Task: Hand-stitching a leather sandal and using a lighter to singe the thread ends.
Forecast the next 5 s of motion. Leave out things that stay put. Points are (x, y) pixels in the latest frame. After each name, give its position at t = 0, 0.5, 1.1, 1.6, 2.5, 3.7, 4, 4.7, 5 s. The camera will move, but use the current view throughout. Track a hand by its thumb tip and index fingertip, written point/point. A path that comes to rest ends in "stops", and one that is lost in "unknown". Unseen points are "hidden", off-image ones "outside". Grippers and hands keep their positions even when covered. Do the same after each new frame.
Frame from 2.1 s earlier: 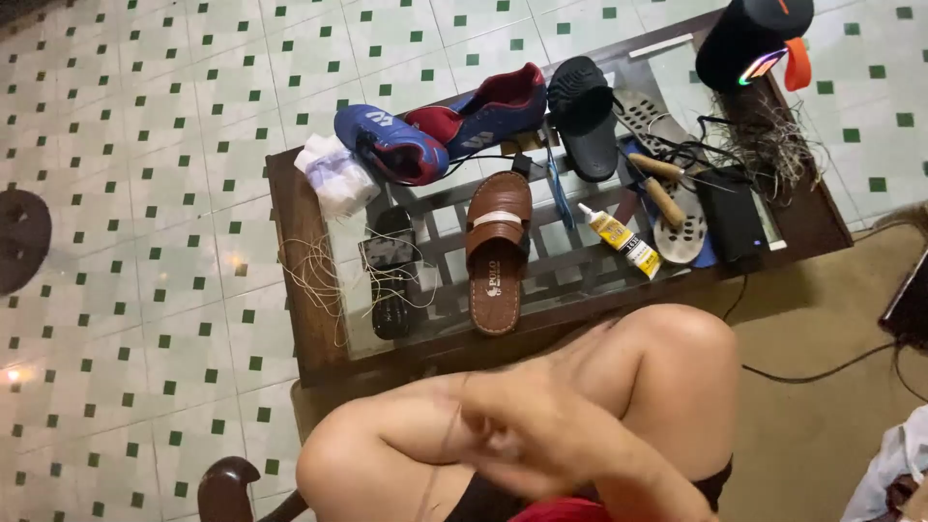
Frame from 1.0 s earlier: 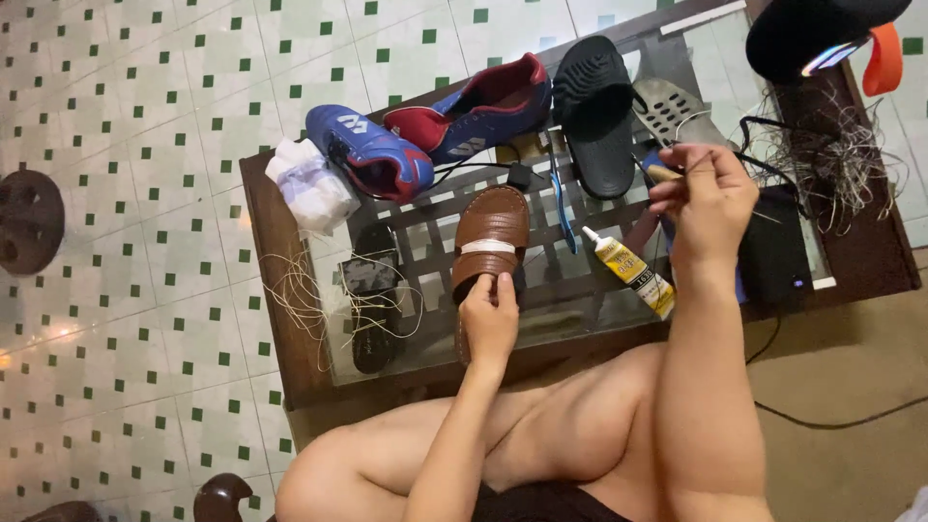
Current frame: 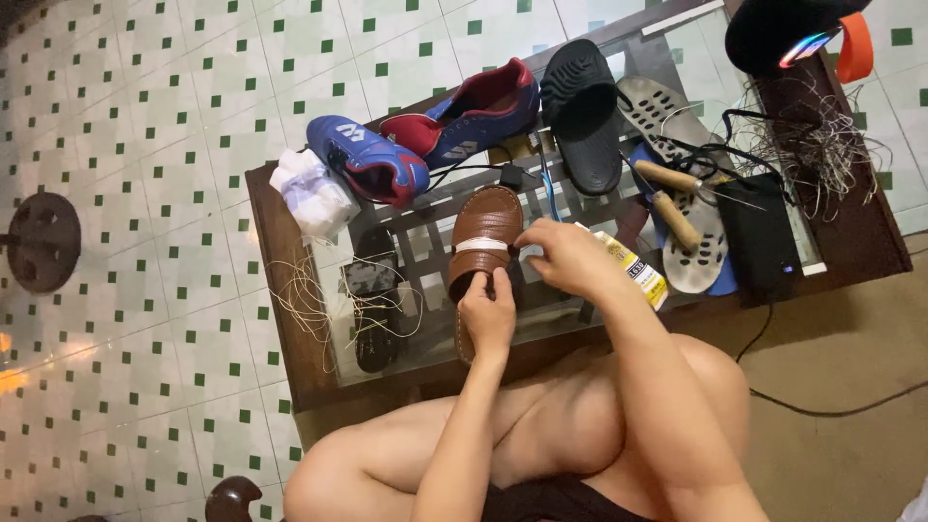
brown leather sandal: (484, 267) (484, 268) (485, 268) (487, 264) (489, 274) (489, 274) (489, 274) (492, 257) (497, 252)
needle with dark thread: (516, 246) (514, 246) (513, 250) (513, 247) (463, 313) (567, 252) (627, 213) (603, 185) (588, 183)
left hand: (498, 270)/(500, 283) (497, 270)/(501, 289) (494, 284)/(503, 284) (490, 277)/(497, 286) (470, 317)/(476, 316) outside (493, 317)/(499, 306) (505, 272)/(511, 283) (510, 270)/(515, 283)
right hand: (534, 260)/(526, 250) (523, 252)/(525, 253) (518, 254)/(521, 253) (521, 255)/(521, 255) (540, 231)/(542, 228) (557, 230)/(547, 249) (624, 190)/(606, 201) (603, 173)/(592, 170) (596, 189)/(588, 156)

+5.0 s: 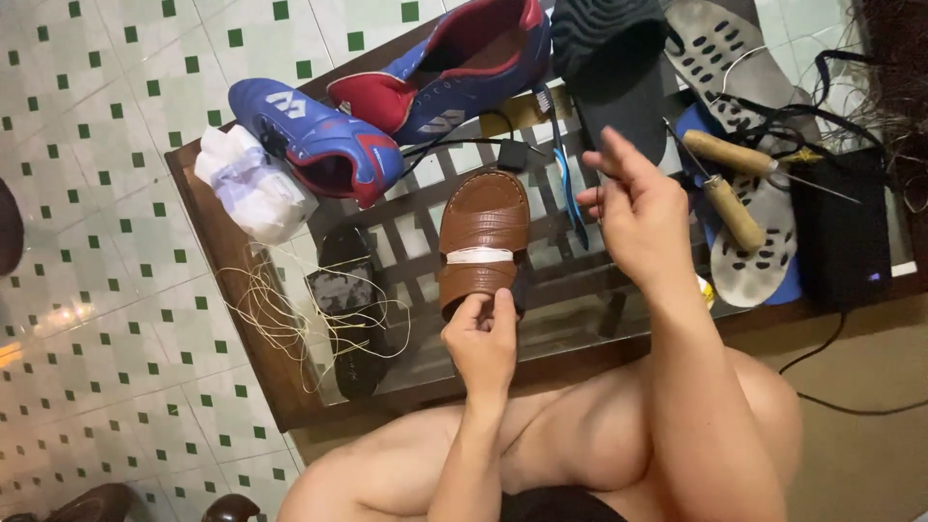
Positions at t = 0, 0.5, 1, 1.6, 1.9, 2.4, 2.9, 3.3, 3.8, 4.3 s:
brown leather sandal: (483, 273) (480, 275) (484, 297) (479, 311) (477, 331) (485, 315) (480, 301) stops
needle with dark thread: (603, 177) (510, 265) (506, 302) (499, 316) (501, 320) (513, 281) (504, 275) (501, 279) stops
left hand: (500, 290)/(508, 305) (487, 299)/(499, 315) (476, 348)/(485, 343) (467, 363)/(481, 338) (464, 374)/(479, 372) (478, 336)/(494, 341) (477, 319)/(495, 303) stops
right hand: (614, 185)/(604, 137) (532, 278)/(509, 267) (524, 320)/(515, 311) (513, 330)/(507, 321) (519, 329)/(508, 323) (519, 292)/(525, 304) (509, 287)/(510, 286) stops

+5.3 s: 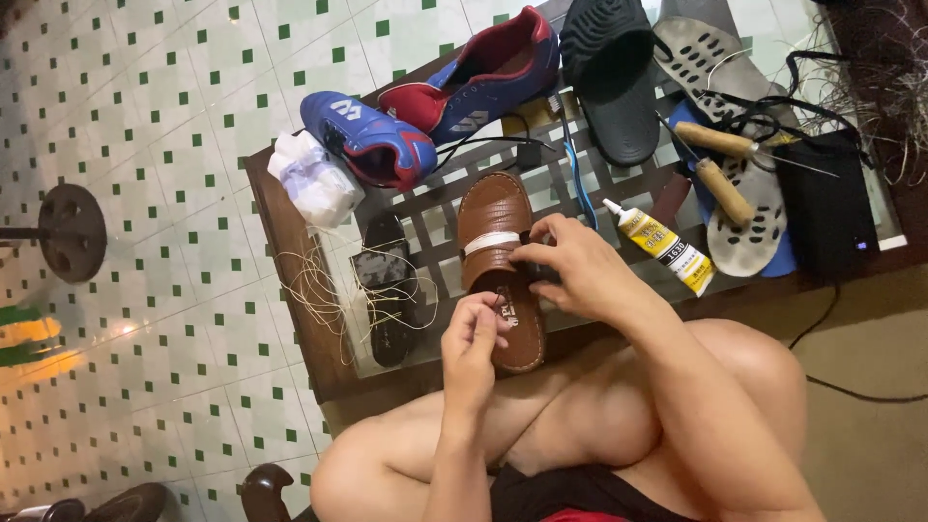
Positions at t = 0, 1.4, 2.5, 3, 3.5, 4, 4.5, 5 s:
needle with dark thread: (494, 302) (480, 337) (541, 280) (728, 198) (776, 188) (673, 139) (528, 238) (525, 236)
left hand: (486, 306)/(503, 328) (473, 359)/(483, 365) (515, 438)/(519, 443) (494, 286)/(488, 283) (511, 276)/(519, 280) (517, 266)/(525, 286) (514, 262)/(521, 282) (513, 262)/(517, 283)
right hand: (537, 288)/(518, 259) (540, 290)/(537, 254) (548, 264)/(541, 277) (714, 144)/(682, 161) (757, 162)/(723, 184) (681, 142)/(673, 115) (551, 250)/(536, 234) (533, 239)/(539, 239)

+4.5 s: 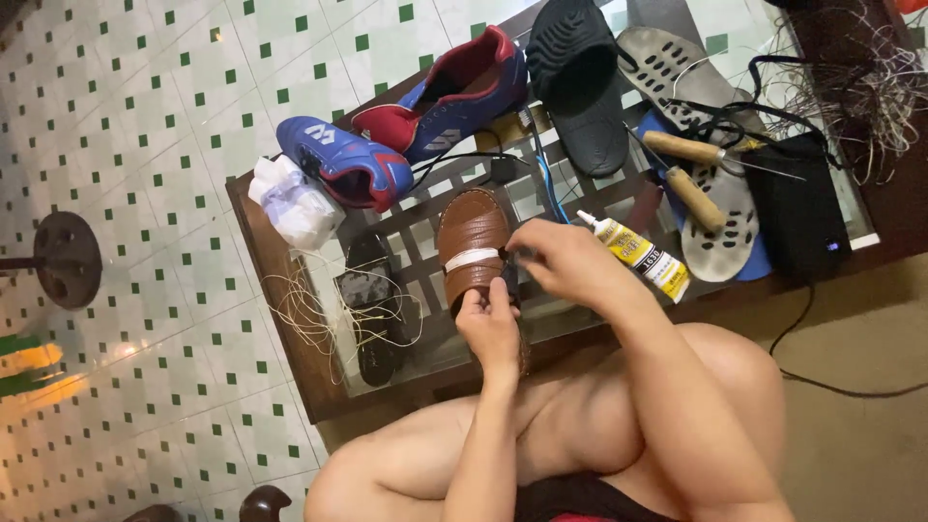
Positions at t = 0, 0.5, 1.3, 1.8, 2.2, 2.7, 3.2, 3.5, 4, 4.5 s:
needle with dark thread: (506, 254) (504, 250) (503, 248) (507, 252) (463, 317) (455, 437) (521, 271) (577, 222) (580, 195) (562, 195)
left hand: (496, 276)/(504, 295) (495, 275)/(500, 296) (499, 290)/(519, 302) (489, 288)/(500, 293) (463, 324)/(473, 317) (460, 445)/(465, 443) outside (483, 317)/(482, 301) (495, 273)/(506, 287) (501, 273)/(512, 288)
right hand: (528, 264)/(513, 249) (513, 253)/(519, 252) (509, 250)/(512, 251) (516, 256)/(521, 253) (532, 229)/(531, 225) (513, 277)/(496, 261) (519, 256)/(517, 272) (566, 203)/(561, 225) (572, 176)/(562, 199) (559, 181)/(550, 197)

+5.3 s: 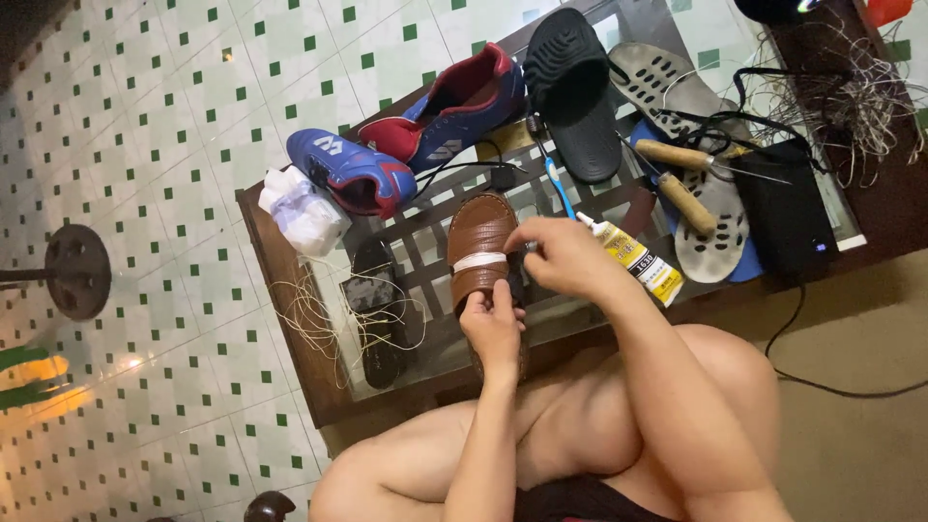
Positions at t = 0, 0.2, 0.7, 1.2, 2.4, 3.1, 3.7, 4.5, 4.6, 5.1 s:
needle with dark thread: (509, 252) (510, 260) (508, 254) (508, 254) (470, 322) (431, 451) (496, 486) (575, 258) (576, 265) (573, 271)
left hand: (499, 281)/(506, 297) (498, 282)/(505, 298) (496, 279)/(503, 296) (493, 292)/(506, 296) (469, 322)/(478, 325) (430, 461)/(437, 454) (493, 498)/(496, 492) (533, 391)/(540, 384) (507, 330)/(508, 316) (503, 288)/(503, 283)
right hand: (536, 258)/(513, 253) (519, 265)/(515, 262) (517, 258)/(519, 258) (517, 256)/(522, 260) (528, 234)/(534, 232) (533, 251)/(531, 241) (497, 290)/(491, 283) (550, 233)/(540, 250) (545, 240)/(542, 259) (544, 257)/(547, 283)

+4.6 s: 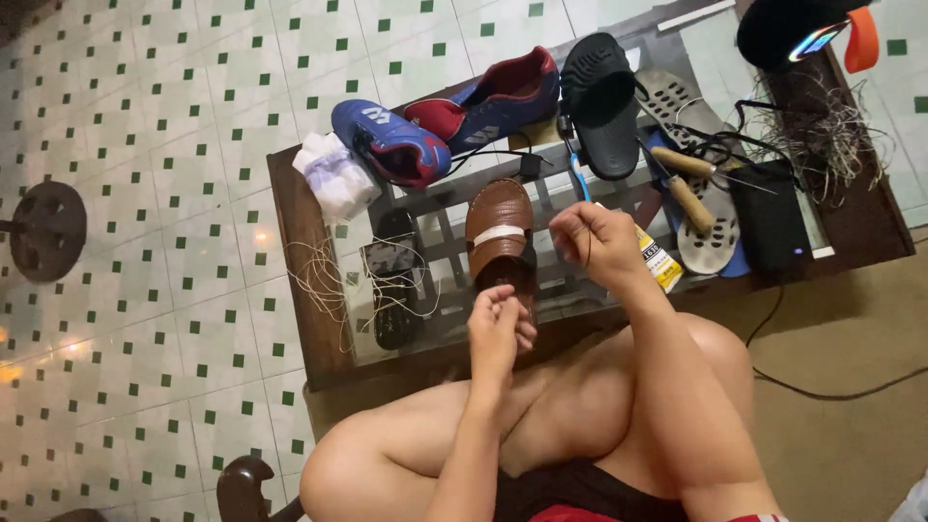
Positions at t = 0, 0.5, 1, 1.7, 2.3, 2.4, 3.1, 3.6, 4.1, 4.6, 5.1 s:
needle with dark thread: (586, 236) (585, 238) (590, 208) (583, 201) (532, 229) (526, 235) (519, 234) (523, 232) (523, 234) hidden hidden
left hand: (511, 301)/(511, 290) (507, 266)/(506, 264) (517, 258)/(515, 262) (512, 248)/(516, 266) (513, 247)/(515, 264) (514, 248)/(513, 263) (512, 249)/(513, 268) (510, 272)/(513, 266) (504, 269)/(510, 265) (504, 270)/(511, 270) (505, 272)/(516, 270)
right hand: (560, 210)/(554, 230) (559, 223)/(559, 249) (577, 189)/(567, 204) (586, 204)/(578, 182) (544, 232)/(535, 230) (538, 240)/(532, 235) (524, 233)/(522, 244) (525, 230)/(533, 240) (525, 235)/(534, 246) (541, 226)/(542, 239) (540, 240)/(528, 229)

